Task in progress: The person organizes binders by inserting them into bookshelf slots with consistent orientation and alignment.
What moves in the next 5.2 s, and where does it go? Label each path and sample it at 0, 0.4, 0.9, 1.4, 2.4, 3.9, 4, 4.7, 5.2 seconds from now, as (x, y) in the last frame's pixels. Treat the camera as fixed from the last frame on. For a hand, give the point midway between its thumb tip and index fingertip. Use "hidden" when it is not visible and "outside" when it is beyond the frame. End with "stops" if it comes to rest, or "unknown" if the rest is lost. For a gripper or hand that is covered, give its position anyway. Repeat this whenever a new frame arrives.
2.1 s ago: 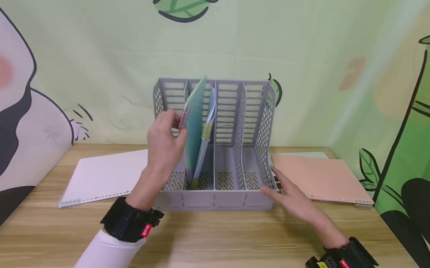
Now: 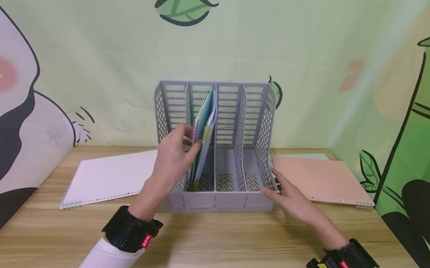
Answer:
left hand: (197, 137) (200, 138) (202, 141) (199, 145) (179, 147) (148, 167) (147, 169) (145, 182) (143, 184)

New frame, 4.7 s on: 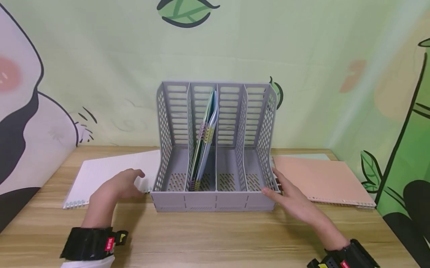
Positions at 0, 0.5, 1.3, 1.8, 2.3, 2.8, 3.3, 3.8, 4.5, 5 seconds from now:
translucent white binder: (111, 171) (111, 171) (111, 173) (111, 175) (111, 177) (110, 178) (109, 177) (106, 176) (101, 175) (96, 176)
left hand: (147, 182) (145, 183) (145, 185) (144, 185) (144, 181) (141, 180) (140, 180) (140, 175) (140, 171) (139, 165)

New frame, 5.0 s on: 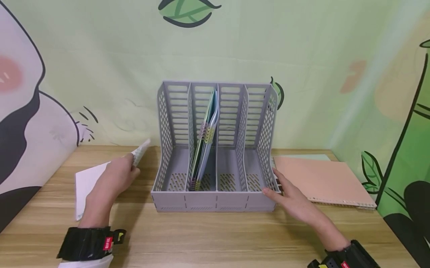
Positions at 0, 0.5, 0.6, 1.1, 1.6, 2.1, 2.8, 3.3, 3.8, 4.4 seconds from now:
translucent white binder: (97, 175) (137, 153) (137, 152) (137, 145) (135, 141) stops
left hand: (140, 165) (140, 161) (140, 160) (137, 154) (134, 147) (130, 143) (126, 140) (124, 142) (122, 142) (126, 140)

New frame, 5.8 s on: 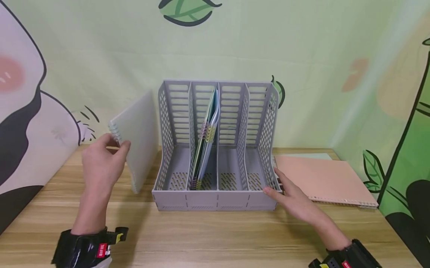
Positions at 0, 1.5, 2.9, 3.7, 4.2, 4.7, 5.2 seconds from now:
translucent white binder: (136, 138) (132, 143) (126, 132) (119, 125) (113, 121) (102, 117) (106, 116)
left hand: (130, 139) (121, 138) (112, 131) (107, 132) (101, 133) (91, 132) (89, 133)

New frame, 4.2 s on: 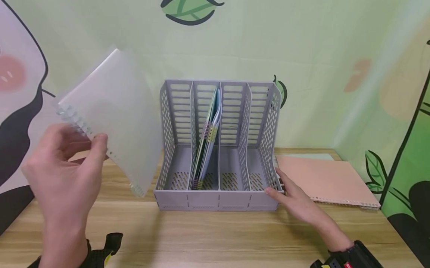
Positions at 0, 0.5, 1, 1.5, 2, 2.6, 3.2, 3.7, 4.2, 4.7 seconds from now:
translucent white binder: (115, 121) (104, 116) (108, 115) (118, 112) (135, 111) (148, 113) (158, 118) (162, 119) (166, 122) (170, 124)
left hand: (103, 132) (93, 132) (91, 132) (103, 130) (120, 127) (133, 130) (143, 133) (149, 134) (152, 138) (159, 138)

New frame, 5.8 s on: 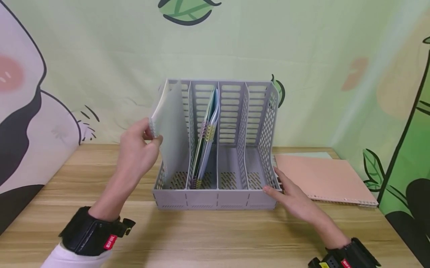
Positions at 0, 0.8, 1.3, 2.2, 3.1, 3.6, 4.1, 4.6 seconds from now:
translucent white binder: (171, 130) (173, 135) (174, 137) (180, 141) (183, 138) stops
left hand: (163, 133) (164, 143) (167, 142) (182, 149) (175, 153) (172, 164) (174, 174) (174, 174)

